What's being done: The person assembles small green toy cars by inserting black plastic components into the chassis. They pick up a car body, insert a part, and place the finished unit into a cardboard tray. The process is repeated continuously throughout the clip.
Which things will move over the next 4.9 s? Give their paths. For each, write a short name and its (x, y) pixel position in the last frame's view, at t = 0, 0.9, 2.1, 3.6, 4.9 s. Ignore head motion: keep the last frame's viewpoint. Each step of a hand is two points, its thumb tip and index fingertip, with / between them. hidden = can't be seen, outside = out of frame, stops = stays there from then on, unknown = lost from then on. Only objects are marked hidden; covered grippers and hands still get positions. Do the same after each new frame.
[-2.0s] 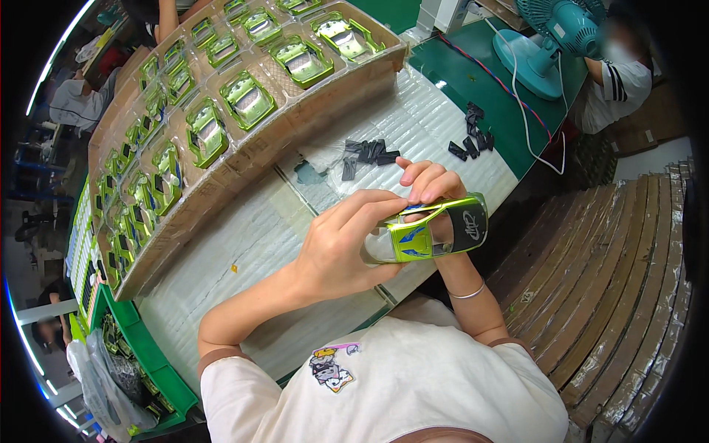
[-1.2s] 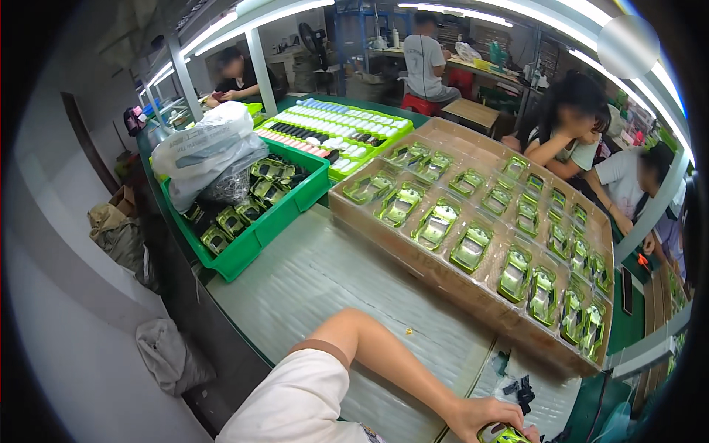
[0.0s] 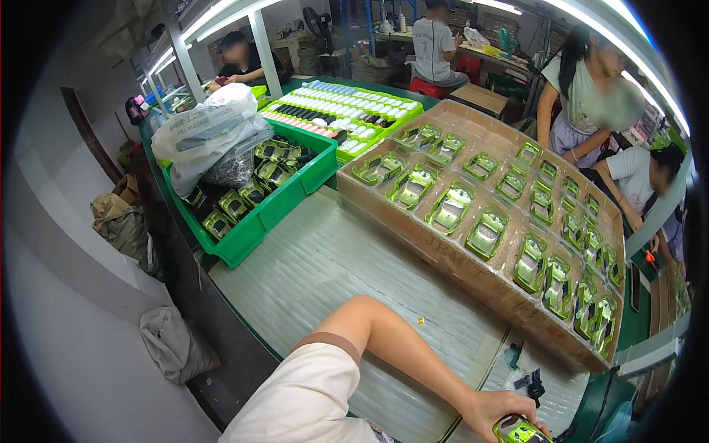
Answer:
green toy car body: (521, 432) (522, 434) (523, 434) (518, 435) (582, 375)
left hand: outside/(531, 425) outside/(531, 426) outside/(531, 425) outside/(527, 426) (592, 361)/(583, 366)

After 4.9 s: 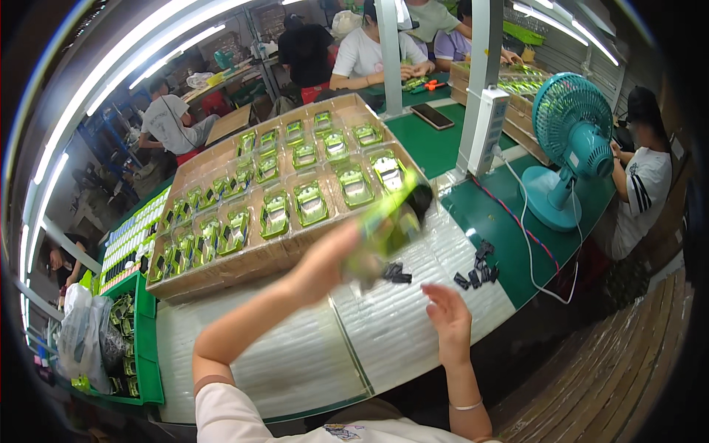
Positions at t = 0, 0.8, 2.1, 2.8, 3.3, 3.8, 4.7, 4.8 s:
green toy car body: (388, 227) (340, 107) stops
green toy car body: hidden hidden (455, 303) (457, 291) (429, 307) (426, 322) (416, 333) (416, 331)
small black plastic insert: hidden hidden hidden hidden hidden (396, 282) (415, 349) (413, 343)
left hand: (355, 219)/(381, 222) (330, 111)/(312, 109) (427, 324)/(423, 320) (398, 300)/(394, 287) (374, 274)/(373, 263) (385, 291)/(393, 283) (388, 350)/(402, 340) (392, 342)/(400, 333)
right hand: (423, 307)/(426, 288) (427, 331)/(423, 327) (459, 295)/(454, 269) (463, 296)/(470, 274) (427, 329)/(448, 279) (419, 354)/(444, 296) (407, 367)/(427, 322) (407, 362)/(429, 310)

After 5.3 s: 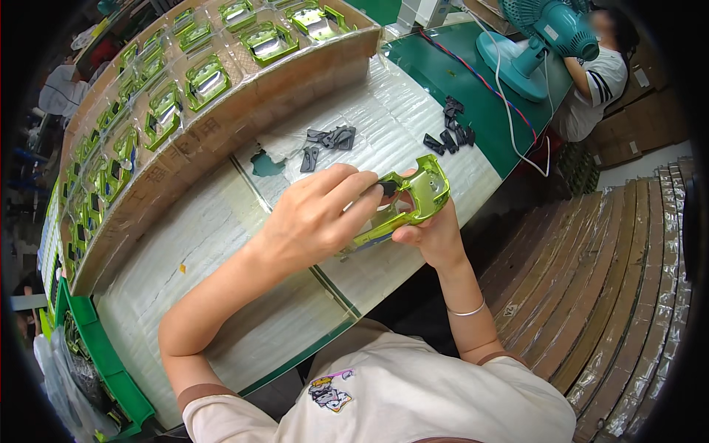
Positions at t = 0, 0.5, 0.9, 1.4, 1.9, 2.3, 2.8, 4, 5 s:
green toy car body: (390, 207) (391, 205) (391, 207) (388, 208) (388, 207) (386, 209) (324, 189) (340, 215) (354, 234)
small black plastic insert: (387, 188) (386, 188) (386, 189) (384, 189) (384, 188) (383, 190) hidden (367, 189) (378, 203)
left hand: (360, 211)/(375, 191) (371, 198)/(369, 192) (373, 196)/(363, 195) (377, 198)/(362, 189) (378, 196)/(369, 182) (379, 197)/(371, 182) (347, 176)/(346, 165) (360, 191)/(355, 180) (368, 215)/(368, 202)
right hand: (384, 238)/(400, 175) (386, 242)/(401, 179) (383, 242)/(400, 182) (384, 245)/(398, 183) (386, 243)/(399, 183) (383, 248)/(396, 180) (371, 209)/(374, 173) (374, 204)/(374, 176) (376, 215)/(382, 200)

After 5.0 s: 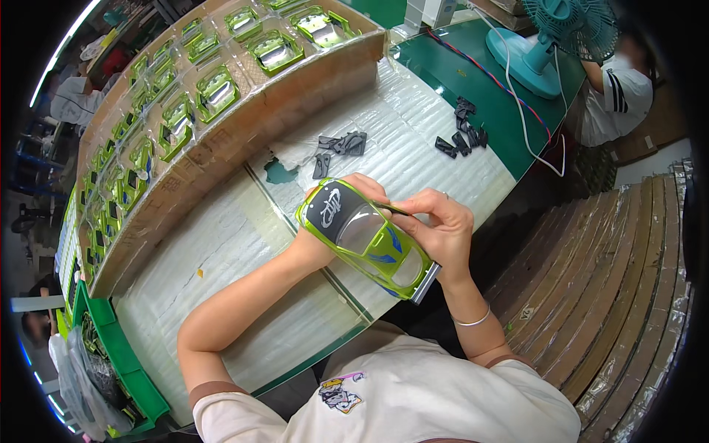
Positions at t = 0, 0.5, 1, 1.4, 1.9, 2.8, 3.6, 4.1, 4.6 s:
green toy car body: (367, 239) (408, 210) (418, 230) (417, 215) (412, 220) (394, 232) (395, 232) (401, 217) (409, 218)
small black plastic insert: (445, 147) (445, 147) (430, 144) (405, 241) (412, 245) (419, 149) (444, 145) stops
left hand: (381, 221)/(380, 208) (375, 178)/(366, 133) (419, 150)/(422, 140) (386, 234)/(393, 224) (394, 250)/(404, 235) (404, 146)/(405, 134) (322, 176)/(314, 168) (386, 237)/(381, 230) (398, 241)/(401, 230)
right hand: (389, 221)/(394, 205) (415, 250)/(389, 174) (410, 282)/(396, 196) (398, 247)/(427, 186) (391, 255)/(420, 197) (382, 273)/(393, 202) (388, 271)/(397, 202) (382, 255)/(390, 196) (389, 258)/(400, 191)

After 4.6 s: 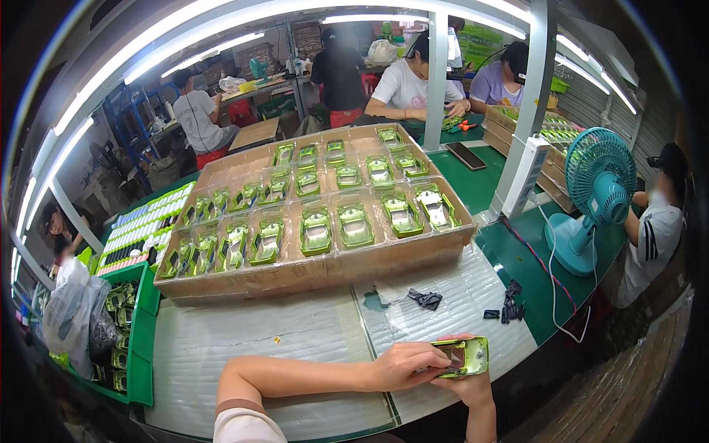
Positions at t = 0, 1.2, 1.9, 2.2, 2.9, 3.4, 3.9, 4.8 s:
left hand: (440, 372)/(446, 364) (435, 365)/(442, 359) (427, 376)/(443, 368) (427, 376)/(445, 366) (432, 377)/(444, 367) (426, 380)/(443, 371) (427, 381)/(439, 376) (437, 379)/(451, 357)
right hand: (429, 383)/(452, 340) (439, 375)/(474, 335) (435, 378)/(461, 347) (436, 382)/(459, 350) (432, 385)/(461, 349) (433, 384)/(459, 349) (433, 383)/(459, 349) (458, 380)/(472, 326)

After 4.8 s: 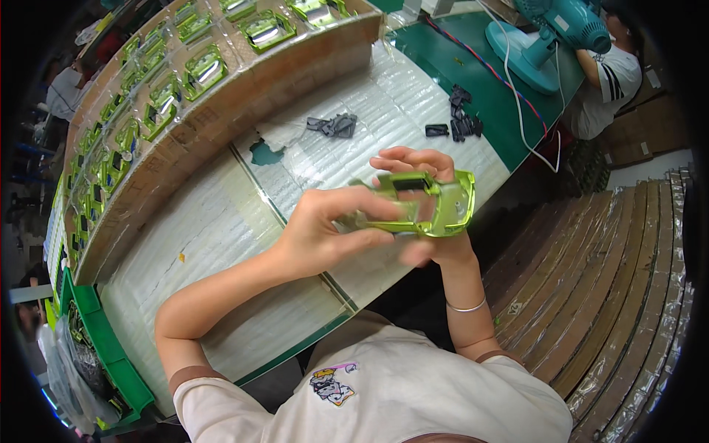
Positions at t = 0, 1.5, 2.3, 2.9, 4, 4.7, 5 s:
green toy car body: (408, 205) (428, 249) (422, 251) (416, 211) (434, 194) (433, 205) (436, 201)
left hand: (383, 244)/(393, 206) (402, 268)/(403, 218) (397, 268)/(397, 212) (393, 249)/(386, 188) (404, 215)/(402, 161) (392, 177)/(431, 220) (393, 181)/(429, 219)
right hand: (413, 245)/(414, 153) (400, 236)/(421, 217) (400, 238)/(423, 219) (405, 205)/(411, 161) (455, 223)/(449, 143) (446, 232)/(456, 150) (459, 227)/(451, 152)

